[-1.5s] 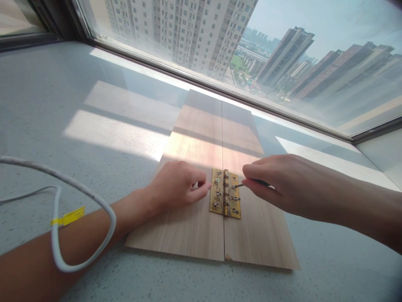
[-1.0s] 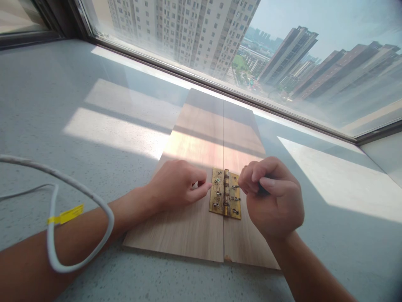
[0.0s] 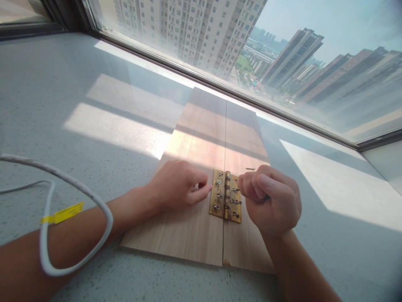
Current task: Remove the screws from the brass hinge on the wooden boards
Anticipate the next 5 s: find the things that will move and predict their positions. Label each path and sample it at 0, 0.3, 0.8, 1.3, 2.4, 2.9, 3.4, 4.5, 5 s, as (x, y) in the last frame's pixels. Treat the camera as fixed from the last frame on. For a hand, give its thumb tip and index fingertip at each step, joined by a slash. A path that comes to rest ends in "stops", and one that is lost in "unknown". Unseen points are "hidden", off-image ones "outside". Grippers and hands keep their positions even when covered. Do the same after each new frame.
black-handled screwdriver: (261, 197) (250, 184) (262, 200) (263, 188) (265, 188) (264, 183) (258, 192) (293, 195) (257, 195)
right hand: (255, 178)/(264, 200) (261, 177)/(251, 176) (256, 183)/(256, 198) (280, 173)/(260, 187) (282, 183)/(267, 184) (285, 175)/(279, 170) (268, 195)/(259, 180) (299, 177)/(280, 183) (235, 187)/(242, 196)

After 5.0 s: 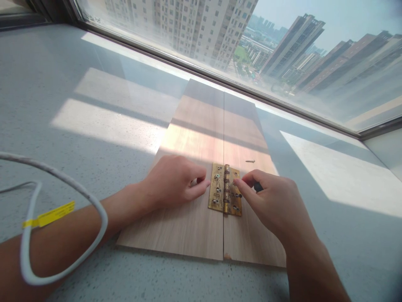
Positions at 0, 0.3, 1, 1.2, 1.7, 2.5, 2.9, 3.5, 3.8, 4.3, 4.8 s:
black-handled screwdriver: (258, 187) (265, 189) (281, 178) (293, 188) (313, 195) (258, 192) (271, 201) (276, 208) (277, 200) (275, 205) (277, 209)
small metal screw: (234, 182) (243, 178) (251, 169) stops
right hand: (235, 180)/(243, 189) (245, 180)/(243, 180) (273, 160)/(269, 166) (274, 165)/(274, 164) (322, 178)/(315, 180) (271, 187)/(267, 182) (274, 184)/(277, 210) (297, 190)/(285, 213) (294, 193)/(286, 200) (285, 193)/(281, 214) (288, 196)/(278, 210)

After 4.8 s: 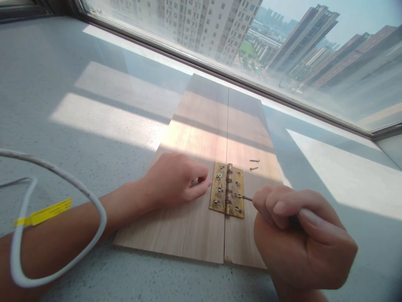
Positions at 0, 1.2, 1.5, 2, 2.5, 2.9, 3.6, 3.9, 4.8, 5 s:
black-handled screwdriver: (284, 215) (277, 191) (287, 218) (275, 201) (272, 194) (278, 196) (281, 217) (271, 193) (277, 208) (285, 216)
right hand: (297, 201)/(286, 217) (303, 179)/(283, 176) (285, 196)/(289, 229) (292, 190)/(288, 187) (292, 188)/(282, 186) (274, 179)/(276, 193) (283, 195)/(288, 221) (283, 188)/(277, 185) (281, 199)/(271, 208) (279, 206)/(286, 233)

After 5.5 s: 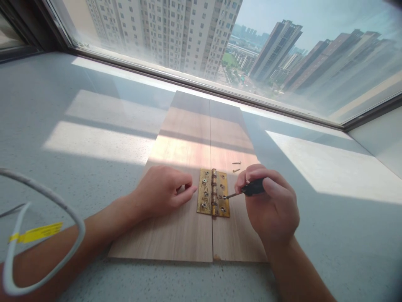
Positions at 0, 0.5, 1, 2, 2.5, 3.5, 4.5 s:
black-handled screwdriver: (250, 189) (250, 188) (251, 190) (253, 203) (250, 196) (246, 193) (250, 193)
small metal screw: (224, 197) (233, 199) (239, 205) (235, 204) (230, 201) (225, 199) (225, 199)
left hand: (192, 186)/(182, 193) (191, 187)/(182, 192) (192, 195)/(176, 198) stops
right hand: (263, 181)/(255, 180) (261, 174)/(246, 172) (259, 177)/(242, 173) (257, 181)/(246, 203) (259, 174)/(249, 182) (237, 198)/(255, 197) (238, 187)/(259, 203)

